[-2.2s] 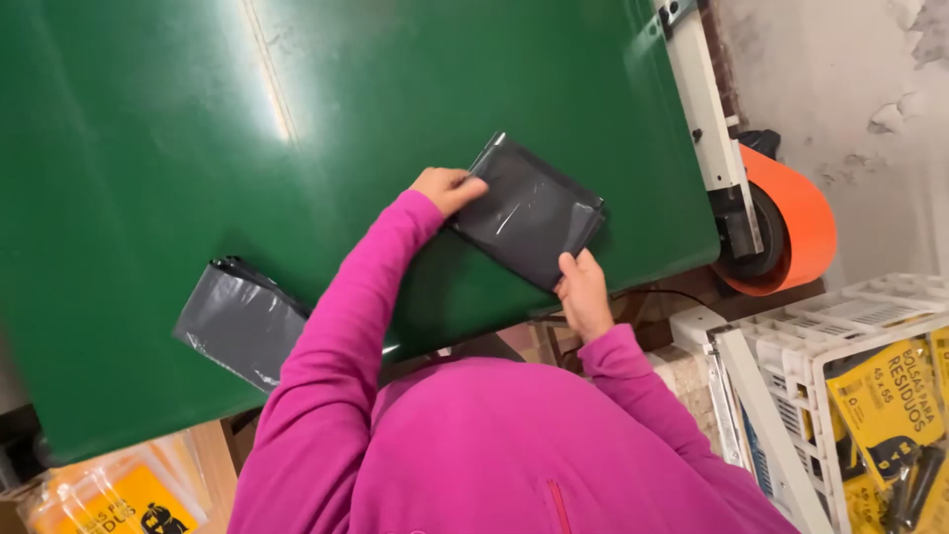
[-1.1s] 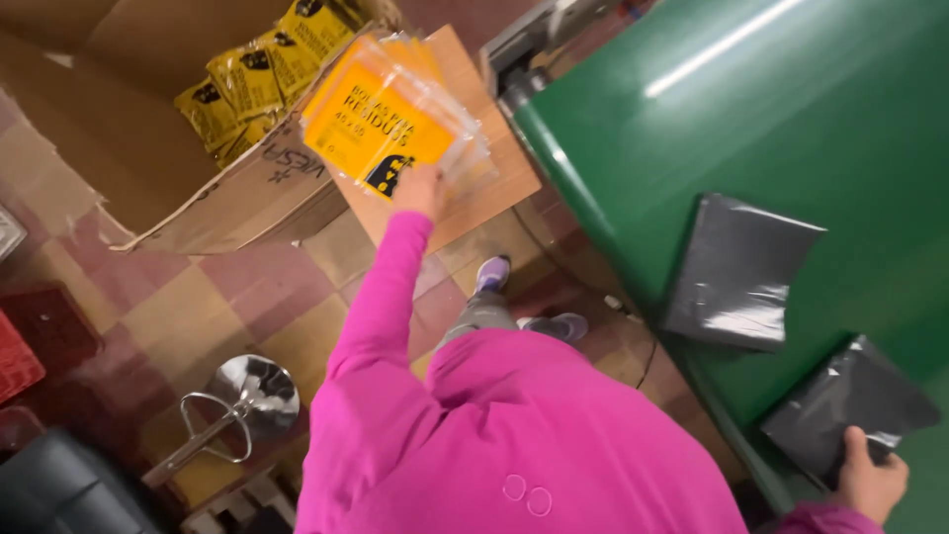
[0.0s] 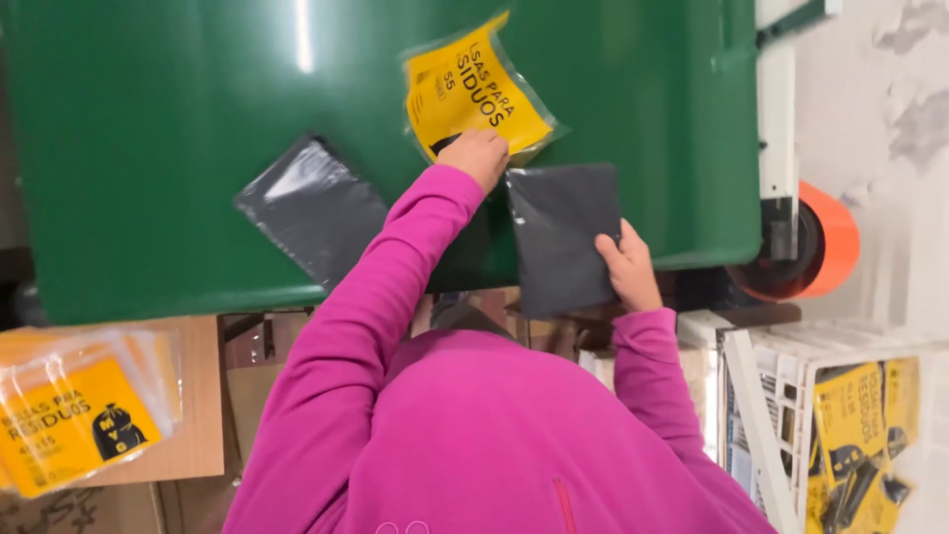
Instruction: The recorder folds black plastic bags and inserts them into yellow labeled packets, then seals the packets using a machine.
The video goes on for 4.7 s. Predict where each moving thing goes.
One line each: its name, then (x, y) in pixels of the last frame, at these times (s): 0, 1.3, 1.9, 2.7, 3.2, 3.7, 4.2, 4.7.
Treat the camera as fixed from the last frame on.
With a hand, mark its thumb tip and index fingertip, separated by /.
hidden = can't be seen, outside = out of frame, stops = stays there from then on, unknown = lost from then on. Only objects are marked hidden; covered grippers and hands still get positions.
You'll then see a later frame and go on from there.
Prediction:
black plastic bag bundle: (565, 237) (525, 263) hidden hidden hidden hidden hidden hidden
black plastic bag bundle: (311, 211) (311, 211) (339, 231) (362, 197) (404, 239) (446, 241) (384, 261) (377, 252)
yellow labeled packet: (472, 98) (512, 175) (511, 144) stops
yellow labeled packet: (74, 420) (74, 420) (74, 420) (54, 414) outside (303, 119) stops
left hand: (505, 156)/(498, 153) (471, 247)/(468, 235) (325, 170)/(309, 152) (158, 385)/(154, 391) (82, 345)/(91, 335) (366, 189)/(359, 188) (369, 184)/(368, 173) (302, 227)/(287, 220)
right hand: (598, 238)/(595, 214) (576, 237)/(580, 246) (432, 188)/(439, 148) (391, 189)/(397, 176) (432, 221)/(432, 206) (478, 242)/(474, 223) (400, 236)/(406, 220) (399, 169)/(399, 177)

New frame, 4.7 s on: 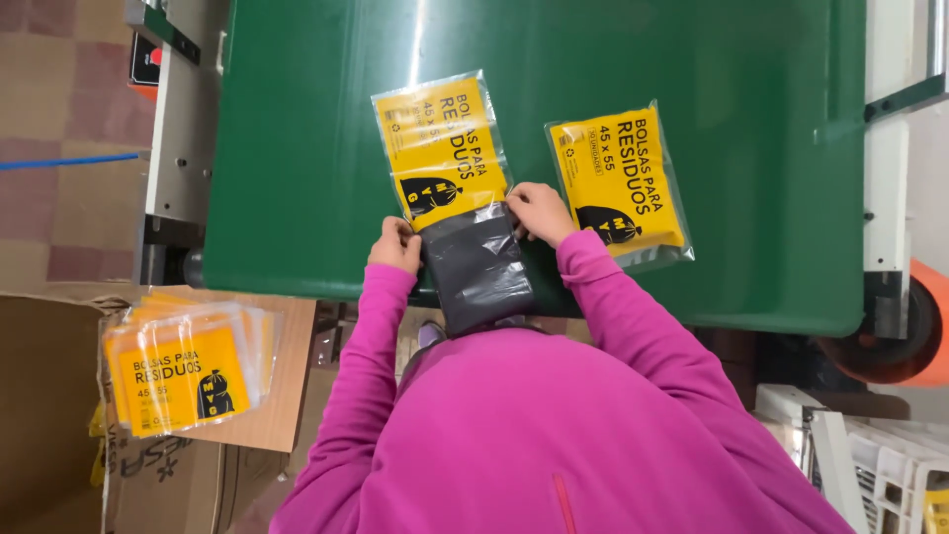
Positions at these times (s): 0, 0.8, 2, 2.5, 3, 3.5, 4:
black plastic bag bundle: (479, 268) (525, 131) hidden hidden hidden hidden hidden
yellow labeled packet: (620, 185) (620, 185) hidden (674, 197) (733, 451) outside outside
yellow labeled packet: (440, 151) (567, 111) (633, 171) (684, 194) (689, 458) (715, 523) (732, 484)
left hand: (417, 239)/(407, 231) (451, 139)/(442, 112) (659, 226)/(642, 148) (652, 230)/(674, 156) (682, 416)/(700, 410) (732, 463)/(725, 455) (773, 447)/(753, 429)
right hand: (511, 199)/(509, 206) (632, 107)/(637, 123) (663, 233)/(666, 237) (716, 236)/(723, 240) outside outside outside

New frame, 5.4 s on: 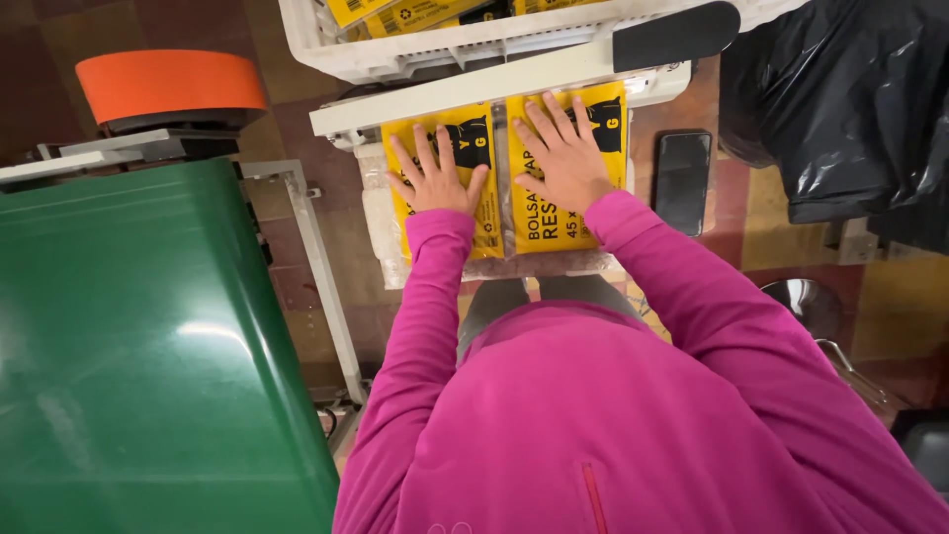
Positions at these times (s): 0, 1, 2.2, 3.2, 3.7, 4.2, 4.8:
white heat sealer arm with black handle: (528, 73) (504, 91) (482, 94) (483, 92) stops
left hand: (485, 165)/(438, 127) (565, 189)/(539, 130) (491, 159)/(442, 130) (486, 186)/(419, 169) (486, 216)/(418, 209) (612, 181)/(562, 124) (601, 221)/(547, 165)
right hand: (515, 179)/(517, 119) (551, 74)/(573, 64) (554, 76)/(567, 63) (556, 76)/(562, 64) (554, 72)/(559, 60) stops

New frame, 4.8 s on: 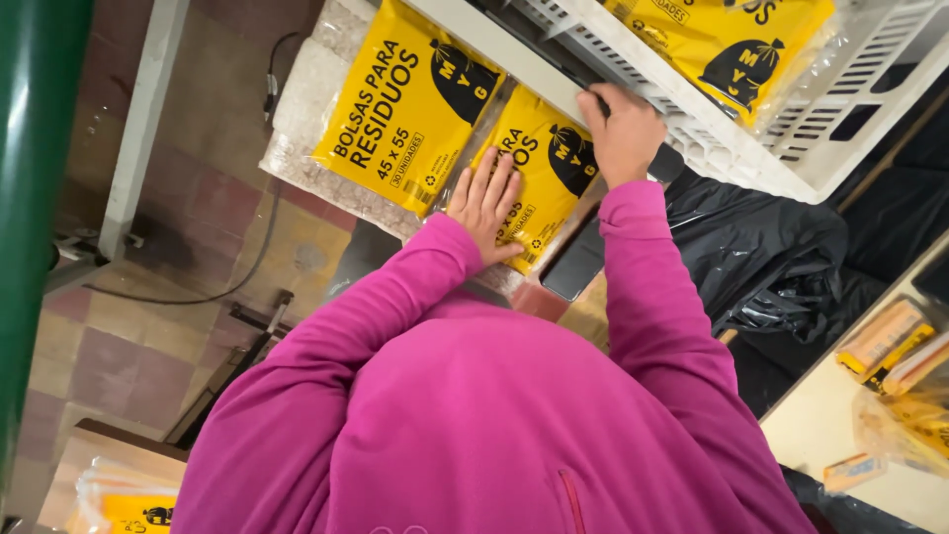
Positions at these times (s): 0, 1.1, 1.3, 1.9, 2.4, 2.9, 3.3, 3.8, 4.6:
yellow labeled packet: (531, 178) (531, 178) (531, 178) (531, 178) (531, 178) (525, 184) (506, 225) (448, 175) hidden
yellow labeled packet: (411, 107) (411, 107) (411, 107) (411, 107) (411, 107) (421, 130) (413, 145) (392, 57) hidden
white heat sealer arm with black handle: (515, 56) (494, 34) (508, 54) (513, 57) (533, 61) (563, 45) stops
left hand: (522, 249)/(514, 170) (470, 231)/(468, 220) (414, 163)/(396, 137) (422, 136)/(357, 70) (421, 129)/(359, 72) (406, 130)/(393, 103) (390, 139)/(382, 114) (392, 176)/(369, 116) (123, 383)/(23, 392)
right hand: (581, 93)/(592, 89) (588, 95)/(601, 86) (586, 96)/(598, 96) (587, 96)/(600, 96) (586, 158)/(600, 127) (547, 172)/(580, 166) (547, 229)/(544, 212) (461, 187)/(462, 151) outside

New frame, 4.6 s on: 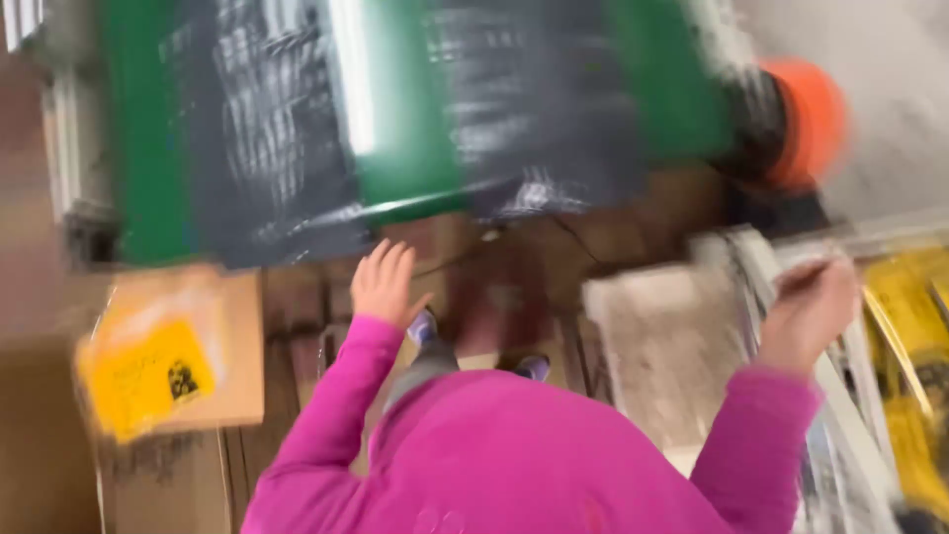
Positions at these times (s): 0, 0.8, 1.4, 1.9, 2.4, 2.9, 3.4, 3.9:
black plastic bag bundle: (267, 126) (240, 122) (282, 77) (306, 94) (263, 95) (263, 113) (262, 128) (357, 149)
left hand: (427, 295)/(407, 251) (247, 272)/(250, 253) (255, 105)/(248, 104) (235, 119)/(228, 120) (240, 119)/(236, 122) (299, 129)/(291, 88) (260, 221)/(256, 201) (319, 145)/(323, 157)
right hand: (833, 274)/(816, 285) (390, 238)/(400, 251) (406, 121)/(400, 144) (370, 40)/(383, 24) (337, 94)/(318, 75) (269, 123)/(273, 90) (303, 174)/(306, 114) (387, 201)/(387, 197)

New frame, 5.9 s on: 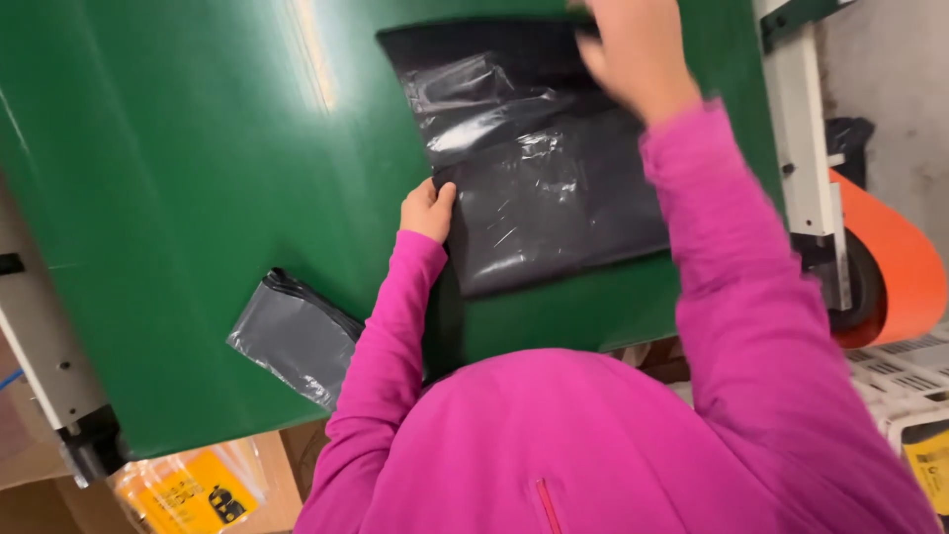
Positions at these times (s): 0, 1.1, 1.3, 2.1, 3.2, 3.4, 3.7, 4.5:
black plastic bag bundle: (534, 160) (542, 202) (557, 207) (610, 248) (561, 155) (579, 187) (564, 269) (503, 307)
yellow labeled packet: (193, 492) (193, 492) (193, 492) (193, 492) (209, 491) outside (173, 412) (407, 242)
left hand: (450, 183)/(448, 181) (509, 307)/(485, 244) (508, 302)/(502, 293) (567, 246)/(545, 239) (242, 459)/(248, 457) (170, 498)/(177, 492) (297, 384)/(292, 381) (488, 275)/(486, 263)

